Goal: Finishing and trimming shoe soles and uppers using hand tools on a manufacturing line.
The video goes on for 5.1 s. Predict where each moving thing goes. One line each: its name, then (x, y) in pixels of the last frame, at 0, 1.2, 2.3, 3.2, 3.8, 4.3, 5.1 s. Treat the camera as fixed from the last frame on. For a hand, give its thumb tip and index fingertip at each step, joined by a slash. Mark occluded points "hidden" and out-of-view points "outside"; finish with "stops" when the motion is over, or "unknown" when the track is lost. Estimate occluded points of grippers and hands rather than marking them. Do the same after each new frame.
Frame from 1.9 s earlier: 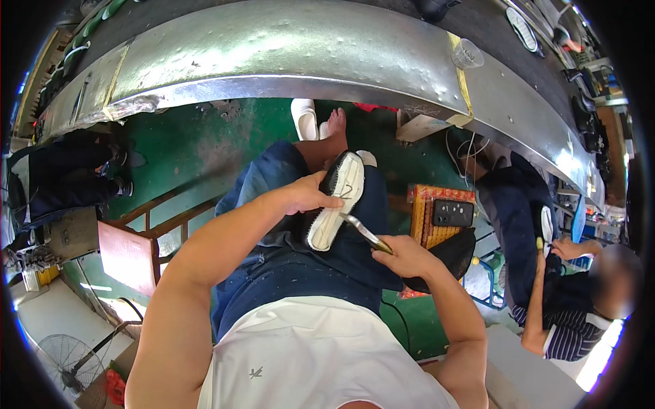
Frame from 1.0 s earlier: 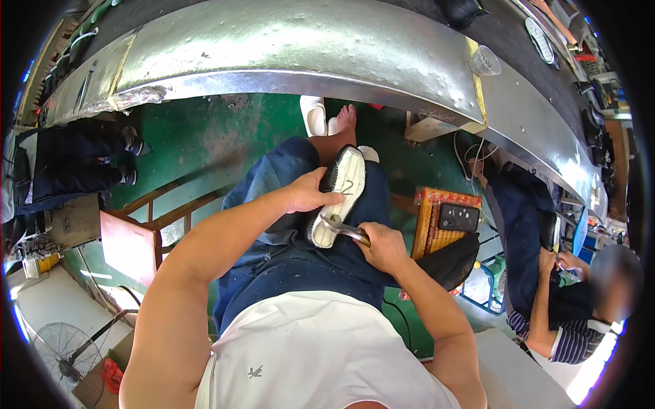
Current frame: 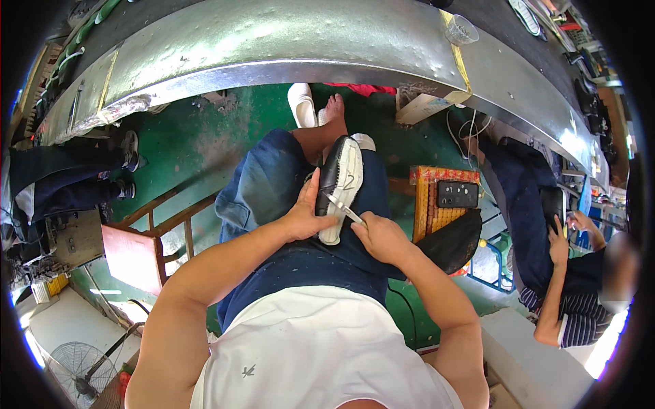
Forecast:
black ankle boot with white insole: (339, 187) (272, 50) outside outside outside stops
metal lasting pliers: (349, 213) (364, 237) (376, 224) stops
left hand: (332, 218)/(313, 167) (254, 52)/(311, 53) outside outside outside outside outside
right hand: (354, 225)/(364, 224) (358, 250)/(375, 242) (312, 61)/outside outside outside outside outside

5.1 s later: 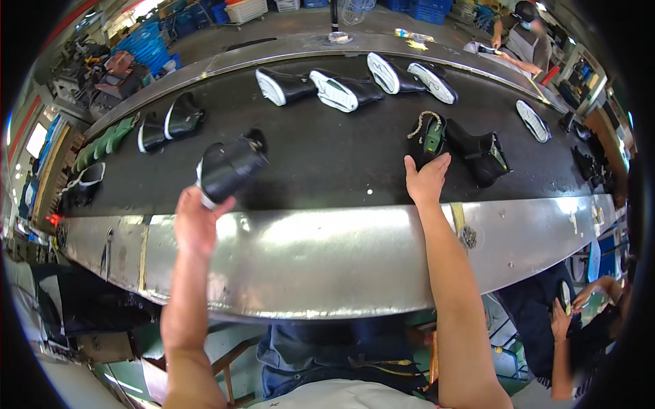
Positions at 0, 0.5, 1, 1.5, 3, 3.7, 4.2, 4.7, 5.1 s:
black ankle boot with white insole: (428, 139) (386, 390) stops
black ankle boot with white insole: (229, 169) (293, 270) (341, 390) (341, 370) (313, 392) (342, 399) (306, 395) (275, 382) (266, 371)
metal lasting pliers: (381, 365) (381, 365) (380, 376) (400, 367) (360, 359) (376, 326) (381, 353) (347, 380) (328, 381)
left hand: (194, 188)/(203, 184) (266, 296)/(269, 235) (331, 407)/(311, 362) (356, 349)/(344, 327) (309, 375)/(304, 352) outside/(337, 396) (275, 361)/(307, 356) (249, 357)/(271, 349) (247, 349)/(256, 342)
right hand: (408, 158)/(447, 154) (387, 322)/(407, 294) (382, 408)/(395, 391) (400, 403)/(393, 396) (351, 408)/(351, 403) (352, 383)/(350, 370) outside/(343, 396) outside outside

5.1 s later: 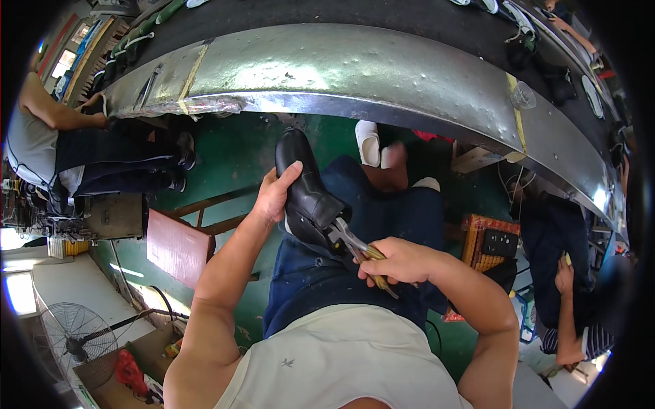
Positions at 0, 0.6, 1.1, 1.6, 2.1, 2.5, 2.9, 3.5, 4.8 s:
black ankle boot with white insole: (309, 194) (320, 199) (321, 199) (330, 201) (325, 199) (330, 200) (325, 198) (325, 197) (357, 196)
metal lasting pliers: (360, 251) (367, 234) (370, 209) (379, 227) (376, 210) (387, 235) (390, 240) (383, 208) (420, 209)
left hand: (296, 160)/(302, 167) (315, 160)/(321, 173) (318, 158)/(320, 171) (335, 164)/(328, 178) (328, 160)/(320, 173) (332, 162)/(327, 176) (323, 160)/(324, 175) (323, 160)/(317, 174) (328, 158)/(348, 167)
right hand: (360, 267)/(361, 270) (381, 258)/(385, 246) (388, 224)/(389, 198) (402, 241)/(406, 234) (400, 222)/(396, 194) (419, 261)/(422, 248) (412, 263)/(414, 238) (415, 221)/(415, 210) (392, 248)/(400, 219)

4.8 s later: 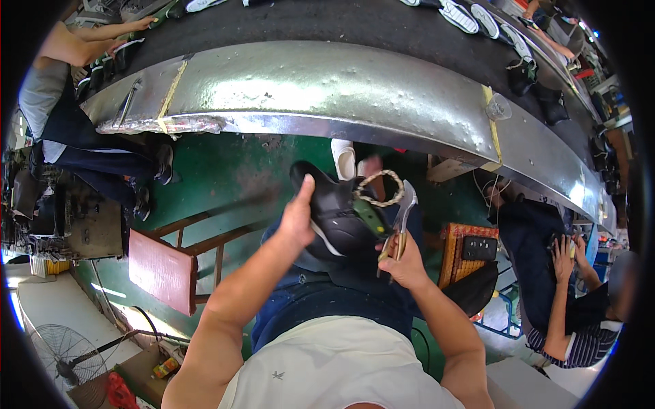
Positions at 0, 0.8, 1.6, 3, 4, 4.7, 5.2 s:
black ankle boot with white insole: (338, 213) (370, 238) (376, 242) (364, 243) stops
metal lasting pliers: (400, 223) (406, 219) (391, 263) (375, 261) (387, 243) (399, 232) (385, 221)
left hand: (308, 177)/(327, 185) (364, 238)/(352, 225) (366, 275)/(350, 233) (340, 234)/(347, 236) (358, 248)/(349, 229) (365, 253)/(367, 227) (367, 253)/(372, 231)
right hand: (374, 263)/(380, 234) (381, 238)/(391, 234) (409, 282)/(408, 257) (380, 282)/(386, 271) (400, 260)/(404, 237) (410, 253)/(406, 250) (394, 232)/(402, 241)

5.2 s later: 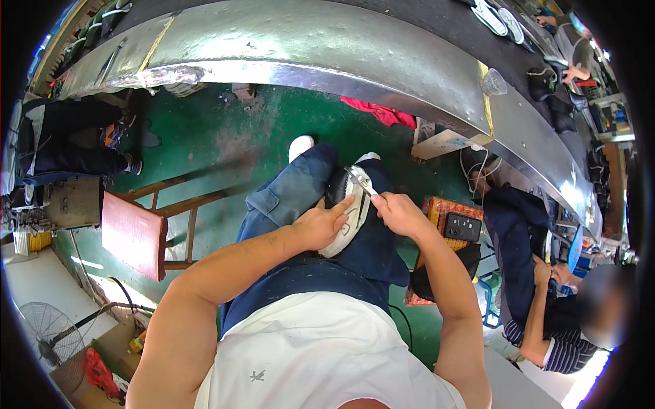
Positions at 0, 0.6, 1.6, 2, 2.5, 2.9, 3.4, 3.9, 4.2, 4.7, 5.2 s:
black ankle boot with white insole: (346, 210) (348, 214) (324, 202) (323, 201) (324, 199) (354, 183) (356, 205) (367, 217) (360, 215) (357, 206) (360, 206)
metal lasting pliers: (364, 186) (361, 217) (369, 218) (343, 204) (340, 211) (399, 228) (391, 236) (389, 235) (379, 221) (370, 228) (383, 208)
left hand: (343, 218)/(350, 196) (338, 229)/(322, 199) (295, 218)/(311, 184) (298, 216)/(313, 183) (299, 215)/(312, 184) (341, 208)/(366, 161) (347, 175)/(358, 191) (348, 205)/(351, 197) (340, 206)/(343, 198) (348, 208)/(339, 182) (355, 208)/(345, 177)
right hand: (374, 197)/(382, 209) (370, 232)/(376, 246) (372, 231)/(366, 240) (352, 220)/(351, 236) (346, 225)/(348, 236) (397, 234)/(386, 241) (392, 262)/(390, 256) (403, 260)/(404, 236) (388, 243)/(400, 241) (372, 252)/(374, 254) (380, 232)/(377, 237)

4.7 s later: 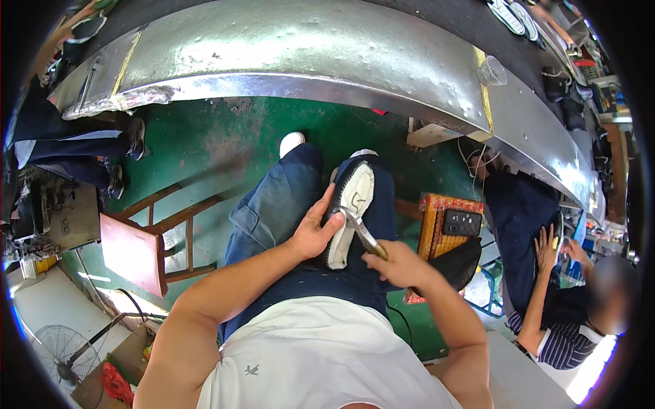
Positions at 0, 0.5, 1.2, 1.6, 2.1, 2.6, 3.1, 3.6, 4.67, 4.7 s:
black ankle boot with white insole: (350, 213) (352, 214) (353, 211) (355, 211) (353, 211) (354, 209) (328, 175) outside outside outside
metal lasting pliers: (364, 235) (377, 215) (390, 200) (374, 191) (364, 218) (356, 239) (386, 238) (385, 213) hidden hidden
left hand: (340, 217)/(330, 187) (347, 217)/(336, 183) (351, 217)/(362, 192) (353, 219)/(348, 178) (353, 218)/(335, 182) (344, 248)/(333, 190) (325, 160)/(319, 144) outside outside outside
right hand: (366, 261)/(369, 261) (374, 241)/(371, 244) (393, 211)/(384, 223) (382, 204)/(383, 221) (372, 233)/(378, 232) (367, 253)/(371, 250) (385, 248)/(374, 253) (383, 223)/(376, 233) (404, 181)/(391, 190) (403, 181)/(390, 190)

